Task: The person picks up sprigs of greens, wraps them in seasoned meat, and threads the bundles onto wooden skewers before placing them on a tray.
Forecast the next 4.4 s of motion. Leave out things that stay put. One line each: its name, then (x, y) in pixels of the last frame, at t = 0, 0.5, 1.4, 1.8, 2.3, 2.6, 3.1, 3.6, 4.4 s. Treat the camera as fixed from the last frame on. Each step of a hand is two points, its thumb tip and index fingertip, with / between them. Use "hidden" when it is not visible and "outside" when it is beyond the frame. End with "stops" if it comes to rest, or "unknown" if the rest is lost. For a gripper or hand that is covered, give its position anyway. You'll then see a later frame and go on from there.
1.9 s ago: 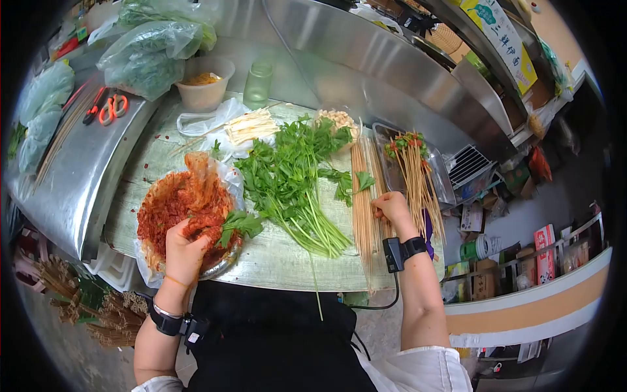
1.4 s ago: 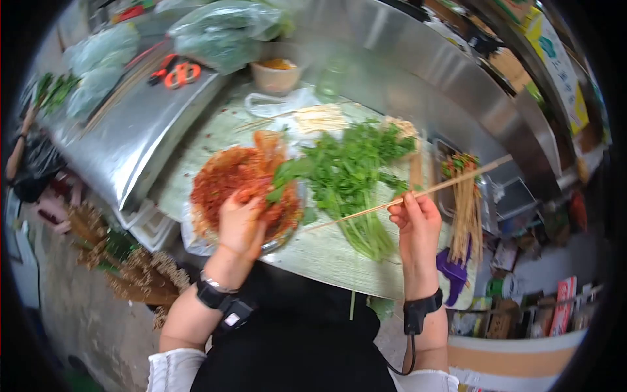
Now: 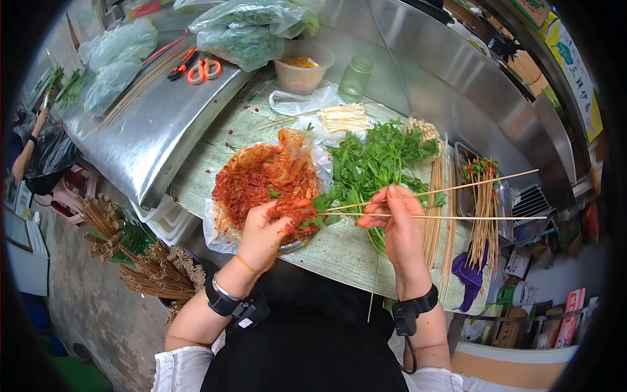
meat-wrapped bundle of greens: (312, 210) (313, 206) (296, 192) (294, 187) (296, 189) (297, 190) (296, 191) (289, 180) (482, 147)
pair of wooden skewers: (429, 204) (421, 202) (407, 277) (388, 294) (366, 293) (372, 295) (357, 298) (357, 265) (499, 215)
left hand: (299, 217)/(306, 202) (298, 211)/(306, 205) (286, 207)/(288, 190) (282, 200)/(282, 187) (281, 202)/(283, 187) (282, 204)/(284, 186) (282, 204)/(285, 188) (280, 198)/(274, 176) (279, 190)/(276, 168)
right hand: (396, 187)/(378, 198) (392, 185)/(375, 195) (356, 231)/(346, 229) (329, 235)/(327, 220) (311, 239)/(317, 201) (334, 253)/(323, 237) (329, 250)/(322, 234) (333, 264)/(327, 247) (505, 230)/(501, 216)

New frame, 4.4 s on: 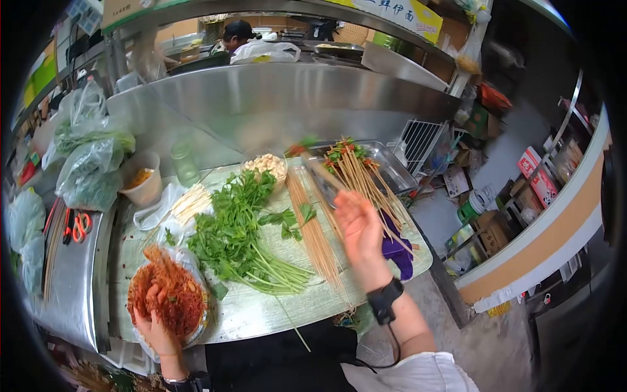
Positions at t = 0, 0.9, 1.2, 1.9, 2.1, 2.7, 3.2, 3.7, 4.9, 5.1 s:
meat-wrapped bundle of greens: (299, 148) (345, 147) hidden hidden hidden hidden hidden hidden hidden hidden
leafy green sprig: hidden hidden hidden hidden hidden (259, 224) (271, 176) (280, 230) (229, 273) (222, 277)
left hand: (152, 300)/(144, 285) (161, 301)/(153, 287) (161, 302)/(154, 288) (164, 305)/(157, 291) (165, 308)/(157, 289) (164, 309)/(158, 292) (163, 309)/(157, 293) (164, 309)/(159, 291) (190, 280)/(182, 273) (183, 280)/(181, 267)
right hand: (365, 201)/(353, 192) (400, 178)/(399, 180) (358, 212)/(384, 188) (395, 202)/(396, 200) (391, 212)/(393, 197) (255, 225)/(258, 222) (274, 188)/(267, 174) (276, 228)/(272, 230) (253, 267)/(244, 266) (249, 279)/(241, 278)

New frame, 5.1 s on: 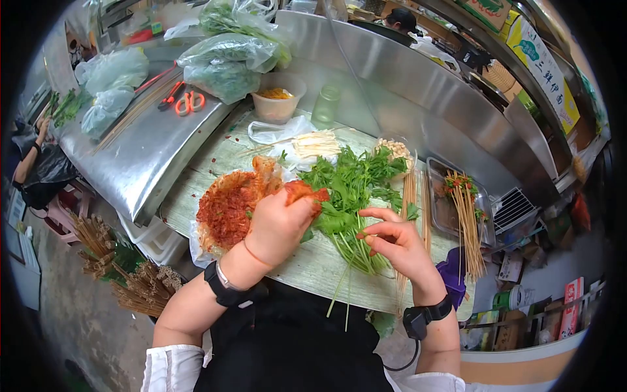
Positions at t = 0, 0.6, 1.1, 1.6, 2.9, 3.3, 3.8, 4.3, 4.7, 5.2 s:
leafy green sprig: (345, 225) (311, 238) (308, 231) (313, 234) (328, 248) (328, 248) (328, 248) (322, 250) (273, 225) (273, 225)
piece of red seasoned meat: hidden hidden hidden hidden hidden hidden (241, 211) (247, 216) (258, 227) (264, 232)
left hand: (311, 207)/(320, 195) (298, 218)/(300, 216) (297, 228)/(297, 223) (249, 209)/(252, 201) (232, 202)/(239, 193) (222, 212)/(229, 207) (237, 214)/(242, 215) (256, 216)/(262, 211) (261, 220)/(274, 224) (271, 234)/(277, 225)
right hand: (371, 240)/(362, 236) (345, 247)/(340, 230) (317, 237)/(319, 228) (329, 237)/(330, 231) (338, 249)/(340, 246) (338, 248)/(340, 245) (338, 250)/(339, 246) (335, 250)/(336, 244) (287, 232)/(287, 226) (288, 234)/(289, 228)

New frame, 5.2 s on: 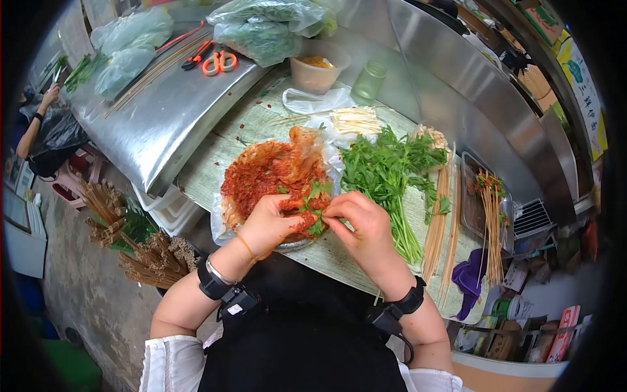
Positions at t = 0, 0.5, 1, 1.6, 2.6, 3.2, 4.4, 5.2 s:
leafy green sprig: (315, 209) (312, 214) (307, 210) (306, 170) (311, 215) (316, 200) (310, 191) (305, 183)
piece of red seasoned meat: (303, 215) (299, 210) (296, 209) (294, 184) (302, 209) (305, 205) (302, 200) (297, 190)
pair of wooden skewers: hidden hidden (452, 233) (407, 217) (423, 207) (416, 228) (392, 263) (356, 287)
left hand: (311, 218)/(318, 208) (303, 215)/(313, 200) (300, 213)/(310, 198) (300, 188)/(302, 171) (303, 217)/(315, 203) (304, 206)/(308, 190) (301, 208)/(303, 190) (293, 202)/(294, 183)
right hand: (331, 221)/(334, 214) (423, 200)/(423, 194) (450, 227)/(450, 232) (403, 217)/(401, 213) (409, 193)/(388, 199) (412, 213)/(392, 215) (381, 237)/(367, 233) (326, 242)/(325, 231)

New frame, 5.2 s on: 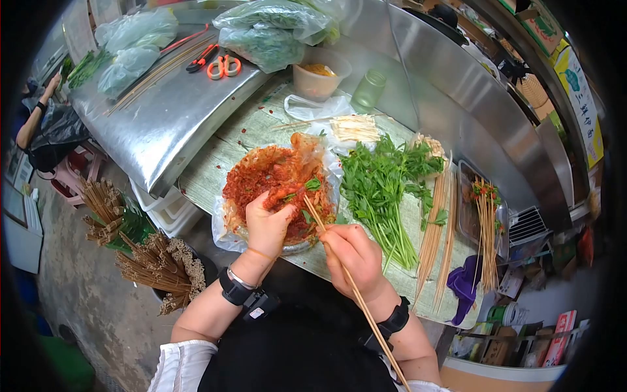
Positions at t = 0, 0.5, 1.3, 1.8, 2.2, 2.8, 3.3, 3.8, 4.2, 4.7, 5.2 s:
leafy green sprig: (306, 188) (302, 188) (300, 192) (297, 187) (306, 181) (490, 190) hidden hidden hidden hidden hidden
pair of wooden skewers: (355, 289) (348, 290) (352, 293) (344, 285) (384, 247) (492, 228) hidden hidden hidden hidden hidden
leafy green sprig: hidden hidden hidden hidden hidden hidden hidden (439, 194) (421, 211) (413, 214) (411, 223)
left hand: (294, 206)/(295, 188) (291, 203)/(292, 185) (290, 205)/(291, 188) (288, 204)/(283, 178) (292, 202)/(279, 170) (277, 201)/(272, 176) (287, 206)/(292, 181) (287, 207)/(292, 185) stops
right hand: (327, 246)/(326, 234) (316, 242)/(326, 213) (337, 253)/(325, 238) (328, 253)/(321, 238) (392, 250)/(385, 245) (500, 226)/(497, 220) (421, 215)/(421, 214) (439, 202)/(433, 193) (429, 209)/(425, 204) (415, 212)/(412, 211) (410, 218)/(410, 220)

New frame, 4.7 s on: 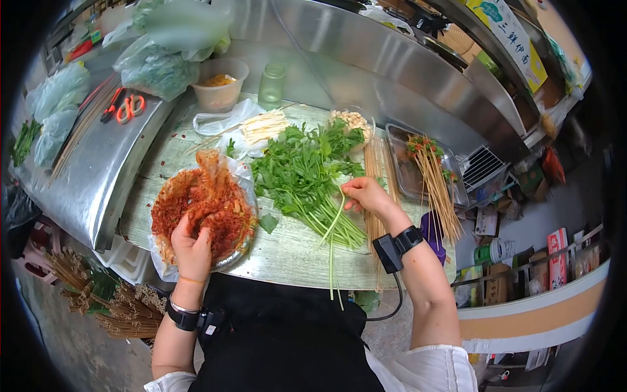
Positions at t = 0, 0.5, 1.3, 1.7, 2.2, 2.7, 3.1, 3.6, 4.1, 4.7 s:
leafy green sprig: (343, 192) (343, 201) (337, 243) (450, 364) (365, 243) (294, 234) (287, 235) (270, 236) (266, 247) (280, 253)
left hand: (206, 228)/(205, 205) (205, 228)/(205, 207) (206, 228)/(208, 207) (207, 224)/(208, 206) (208, 225)/(209, 207) (285, 253)/(281, 230) (271, 245)/(274, 229) (247, 247)/(253, 235) (250, 254)/(256, 243) (196, 230)/(198, 226)
right hand: (344, 190)/(341, 190) (340, 197)/(341, 199) (376, 222)/(382, 212) (490, 357)/(490, 358) (400, 229)/(402, 214) (304, 233)/(301, 224) (292, 235)/(292, 227) (283, 245)/(277, 231) (274, 247)/(272, 232) (289, 252)/(291, 246)

